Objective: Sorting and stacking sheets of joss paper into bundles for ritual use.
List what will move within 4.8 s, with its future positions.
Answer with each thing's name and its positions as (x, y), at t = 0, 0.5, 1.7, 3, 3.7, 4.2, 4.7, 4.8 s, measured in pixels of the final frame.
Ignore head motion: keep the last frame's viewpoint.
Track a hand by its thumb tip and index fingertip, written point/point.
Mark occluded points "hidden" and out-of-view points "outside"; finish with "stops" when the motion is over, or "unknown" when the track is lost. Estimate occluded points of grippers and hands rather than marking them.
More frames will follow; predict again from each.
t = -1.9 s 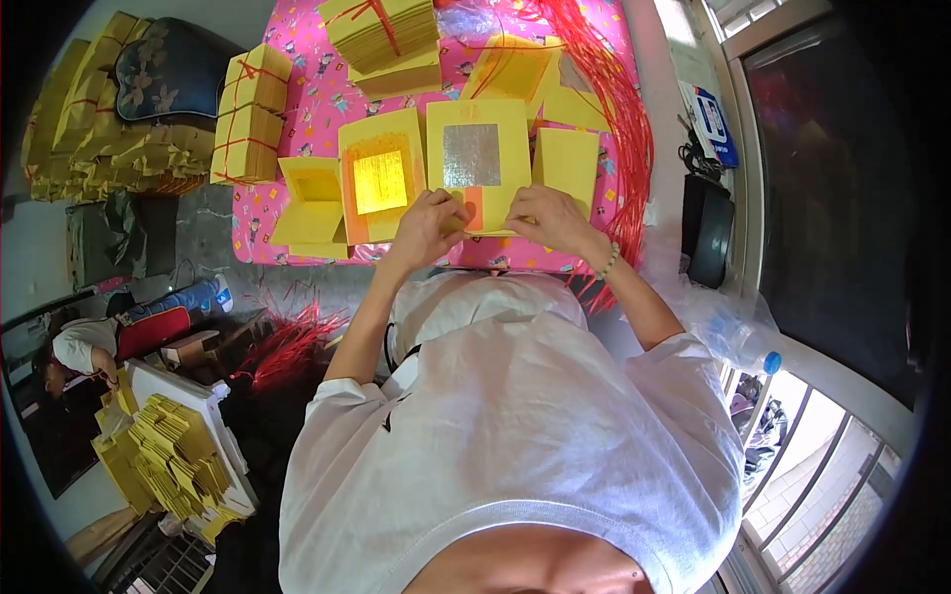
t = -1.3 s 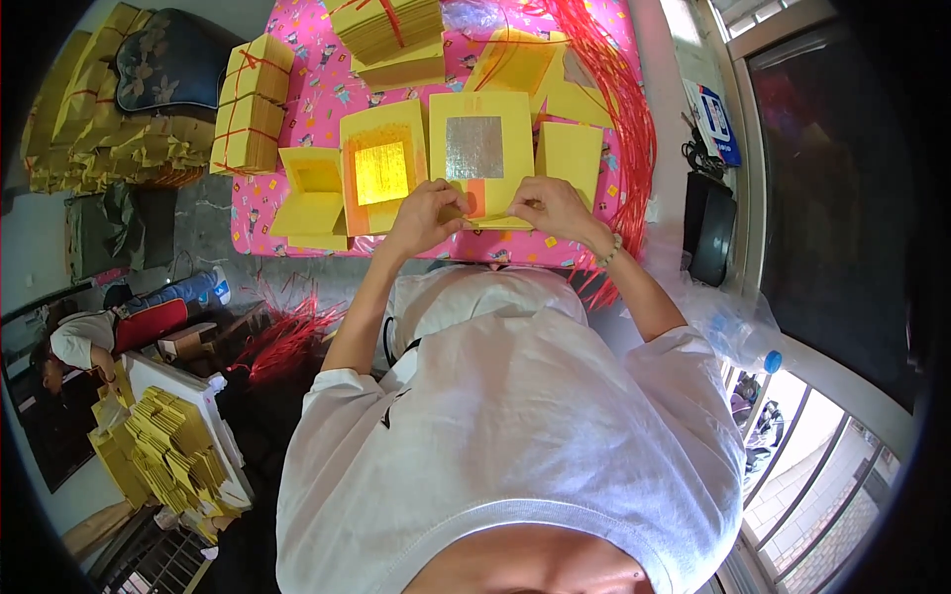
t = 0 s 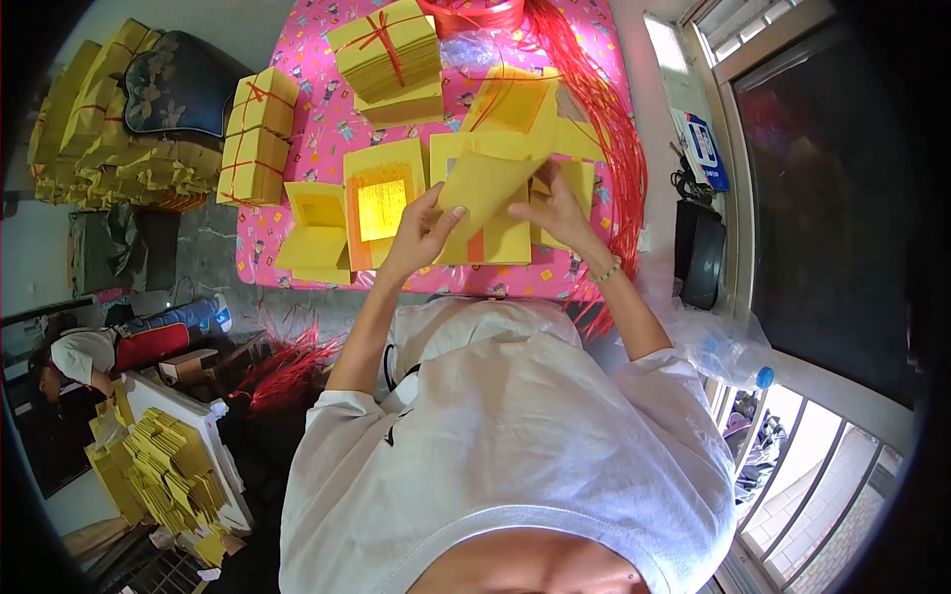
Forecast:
yellow joss paper sheaf with silver foil: (484, 187) (494, 186) (519, 186) (513, 196) (524, 202) (514, 195) (548, 213) (554, 209)
left hand: (462, 209)/(464, 191) (478, 210)/(468, 175) (501, 185)/(498, 154) (494, 179)/(496, 157) (510, 186)/(512, 161) (498, 184)/(496, 162) (531, 196)/(529, 188) (539, 193)/(536, 184)
right hand: (511, 206)/(532, 154) (489, 227)/(497, 179) (516, 202)/(522, 167) (543, 178)/(529, 187) (547, 225)/(539, 222) (546, 248)/(542, 249) (588, 183)/(576, 183) (587, 178)/(577, 180)

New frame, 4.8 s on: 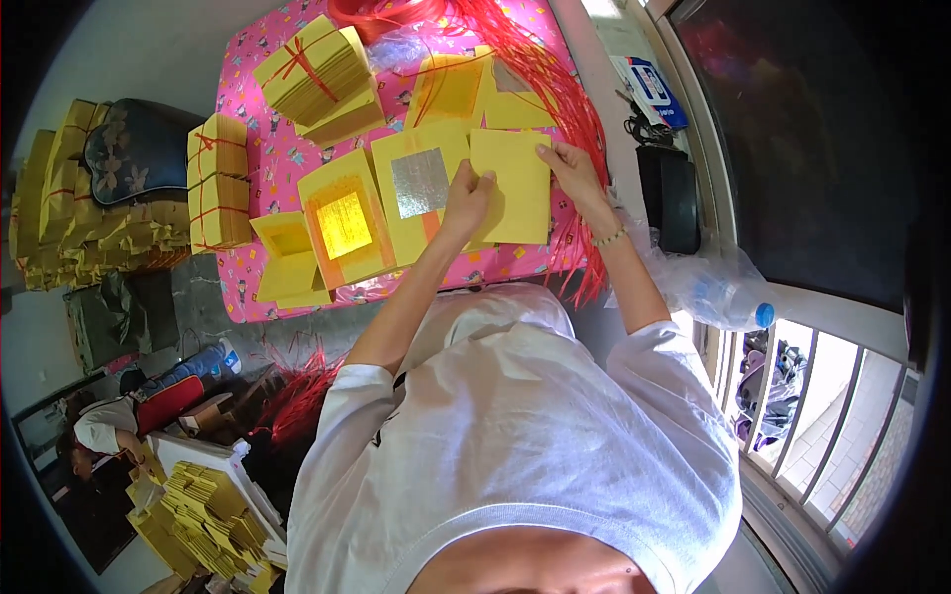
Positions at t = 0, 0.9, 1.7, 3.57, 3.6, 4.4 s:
yellow joss paper sheaf with silver foil: (511, 186) (521, 174) (518, 175) (490, 169) stops
left hand: (490, 174)/(486, 165) (529, 225)/(531, 191) (535, 236)/(544, 203) (430, 264)/(424, 238) (430, 264)/(424, 238) (397, 206)/(395, 197)
right hand: (537, 147)/(529, 152) (539, 145)/(548, 155) (536, 159)/(551, 150) (474, 233)/(480, 231) (474, 232)/(480, 231) (467, 188)/(484, 126)

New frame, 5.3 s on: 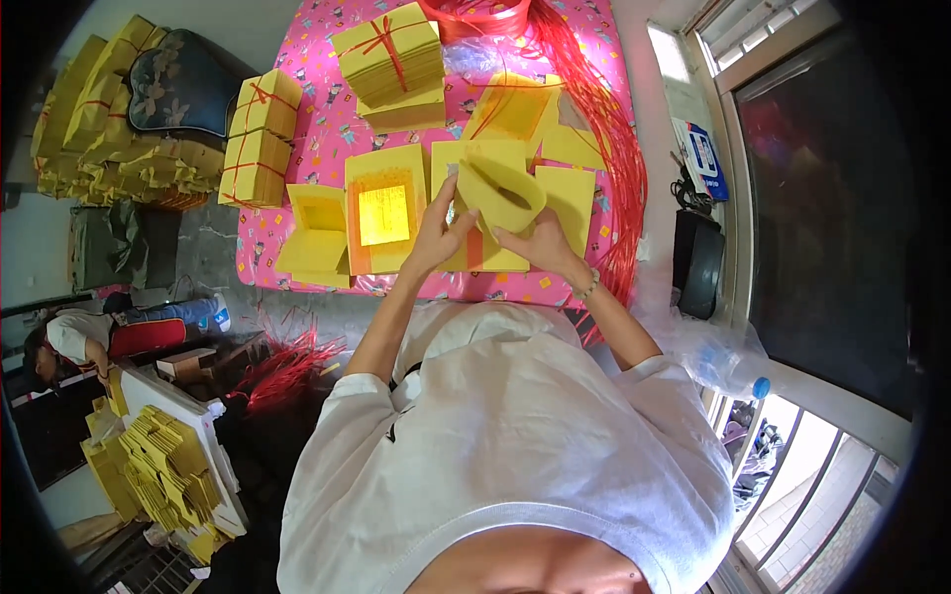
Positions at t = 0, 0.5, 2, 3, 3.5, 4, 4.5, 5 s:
yellow joss paper sheaf with silver foil: (499, 193) (517, 194) (520, 188) (519, 203) (526, 205) (505, 211) (481, 226) (485, 222)
left hand: (478, 212)/(468, 173) (502, 200)/(496, 168) (514, 179)/(509, 159) (507, 196)/(501, 168) (508, 191)/(504, 172) (492, 197)/(491, 181) (473, 212)/(468, 193) (482, 209)/(476, 190)
right hand: (497, 235)/(500, 199) (516, 210)/(518, 186) (539, 161)/(530, 154) (559, 163)/(544, 160) (562, 176)/(548, 164) (540, 198)/(525, 202) (520, 234)/(519, 258) (526, 251)/(527, 266)

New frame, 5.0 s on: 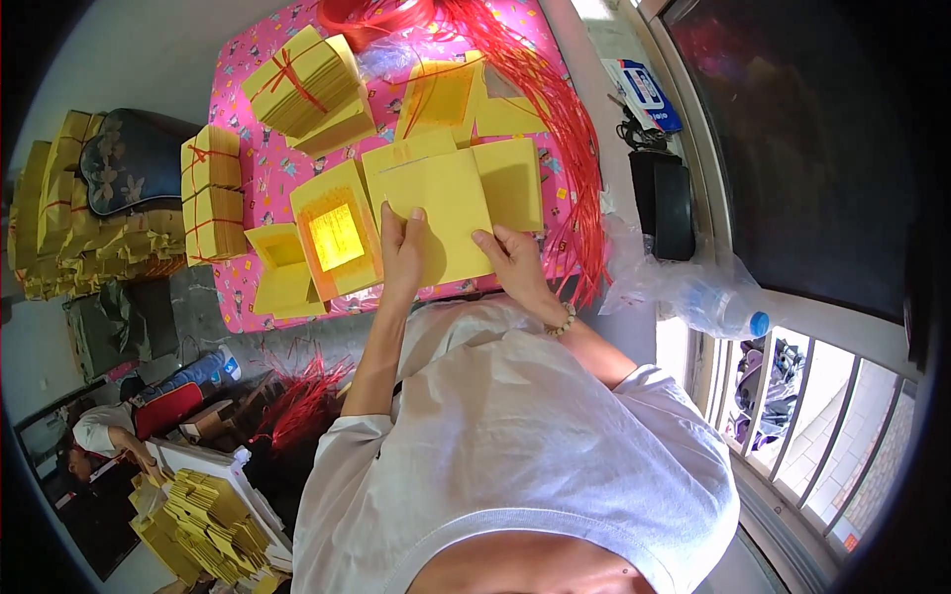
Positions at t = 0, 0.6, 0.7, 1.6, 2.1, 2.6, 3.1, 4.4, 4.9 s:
yellow joss paper sheaf with silver foil: (435, 217) (454, 228) (456, 232) (465, 234) (514, 175) (513, 179) (510, 182) hidden hidden
stack of folded yellow joss paper: (510, 192) (510, 192) (510, 192) (510, 192) (510, 192) (510, 192) (504, 186) (226, 226) (200, 247)
left hand: (419, 208)/(410, 191) (429, 221)/(423, 210) (430, 222)/(422, 214) (441, 222)/(440, 206) (457, 194)/(443, 174) (498, 219)/(507, 192) (504, 223)/(508, 201) (424, 217)/(389, 164) (421, 241)/(380, 194)
right hand: (476, 236)/(484, 250) (499, 190)/(492, 191) (503, 195)/(497, 195) (500, 216)/(504, 226) (543, 169)/(543, 178) (537, 173)/(543, 178) (525, 192)/(546, 185) (443, 221)/(450, 153) (429, 161)/(412, 171)

